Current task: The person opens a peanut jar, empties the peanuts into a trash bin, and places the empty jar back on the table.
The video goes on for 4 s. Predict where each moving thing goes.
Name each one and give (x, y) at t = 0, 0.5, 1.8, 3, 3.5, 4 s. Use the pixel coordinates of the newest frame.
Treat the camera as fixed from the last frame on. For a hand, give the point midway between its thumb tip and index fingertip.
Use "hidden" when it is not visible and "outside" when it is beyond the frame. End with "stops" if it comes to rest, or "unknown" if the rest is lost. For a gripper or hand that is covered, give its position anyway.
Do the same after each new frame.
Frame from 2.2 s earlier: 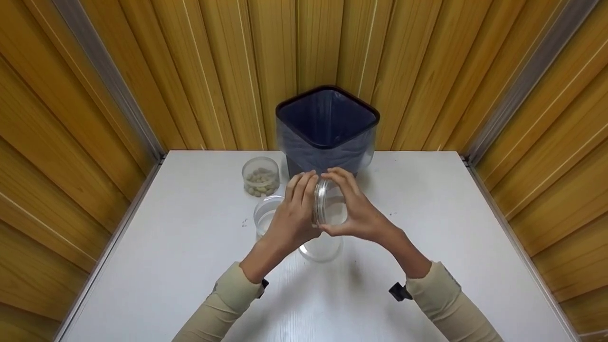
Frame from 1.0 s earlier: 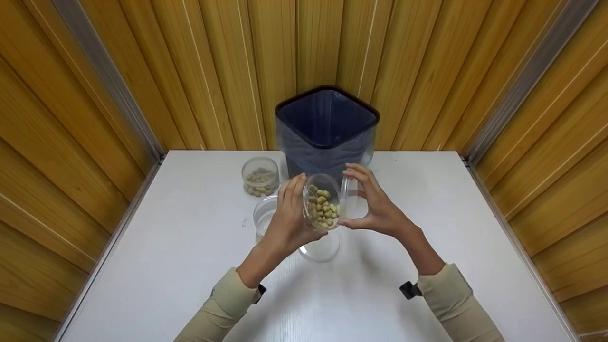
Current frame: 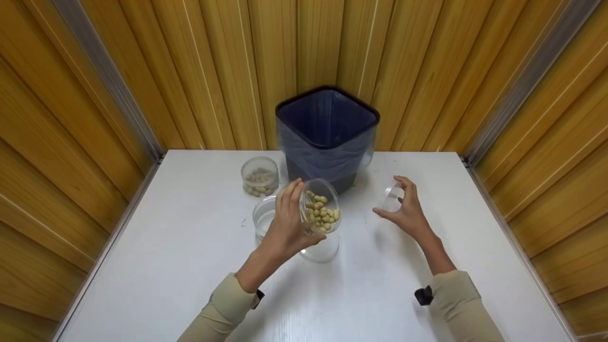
clear round jar lid: (392, 198) (395, 206) stops
right hand: (391, 196) (401, 202) (404, 205) (388, 130) (381, 121) (372, 125)

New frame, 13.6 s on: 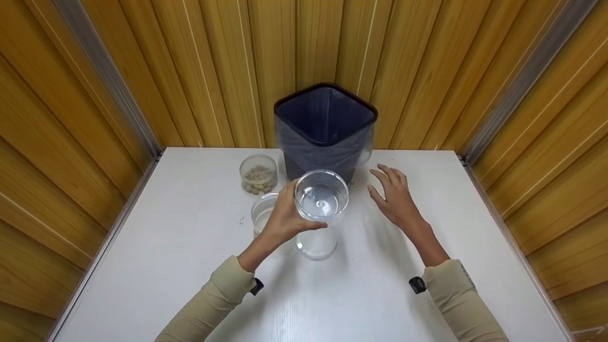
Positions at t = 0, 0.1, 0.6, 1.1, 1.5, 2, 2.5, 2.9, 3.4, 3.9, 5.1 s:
clear plastic peanut jar: (321, 198) (327, 202) (358, 220) stops
left hand: (321, 205) (328, 210) (356, 224) (362, 226) (362, 225) (359, 223) (329, 208) (262, 198) (234, 194) (249, 187) (255, 180)
right hand: (375, 181) (377, 185) (387, 193) (391, 199) (390, 200) (387, 200) (371, 200) (339, 204) (306, 210) (290, 217) (289, 213)

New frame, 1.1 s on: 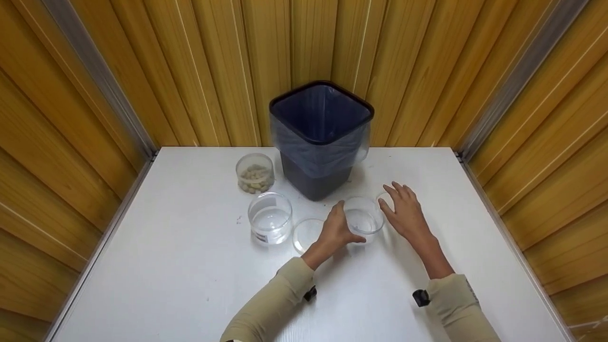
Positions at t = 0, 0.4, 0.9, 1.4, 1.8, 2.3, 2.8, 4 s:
left hand: (359, 224) (360, 223) (357, 221) (326, 207) (258, 197) (230, 193) (245, 186) (251, 180)
right hand: (388, 196) (387, 198) (384, 198) (368, 198) (336, 202) (303, 209) (287, 216) (286, 212)

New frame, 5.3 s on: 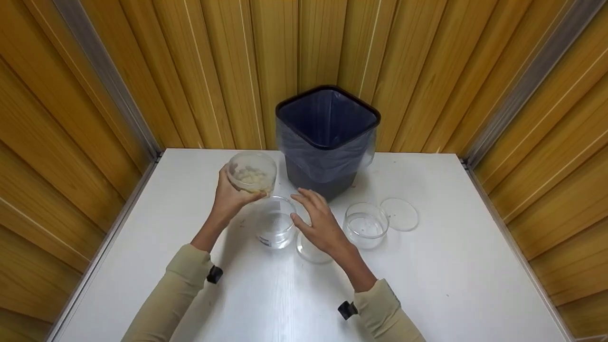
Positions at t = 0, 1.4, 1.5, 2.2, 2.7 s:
clear plastic peanut jar: (252, 176) (289, 215) (288, 217) (295, 211) (301, 209)
clear round jar lid: (253, 170) (303, 216) (303, 218) (308, 211) (315, 210)
left hand: (254, 180) (302, 221) (302, 222) (309, 214) (313, 207)
right hand: (297, 207) (299, 219) (299, 220) (305, 211) (312, 211)

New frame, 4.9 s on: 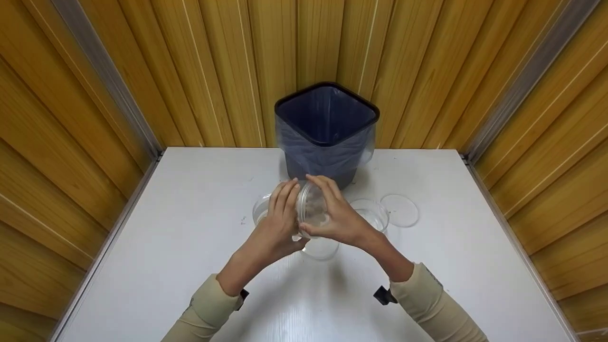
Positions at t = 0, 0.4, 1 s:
clear plastic peanut jar: (297, 207) (293, 208) (287, 199)
left hand: (308, 218) (307, 216) (289, 206)

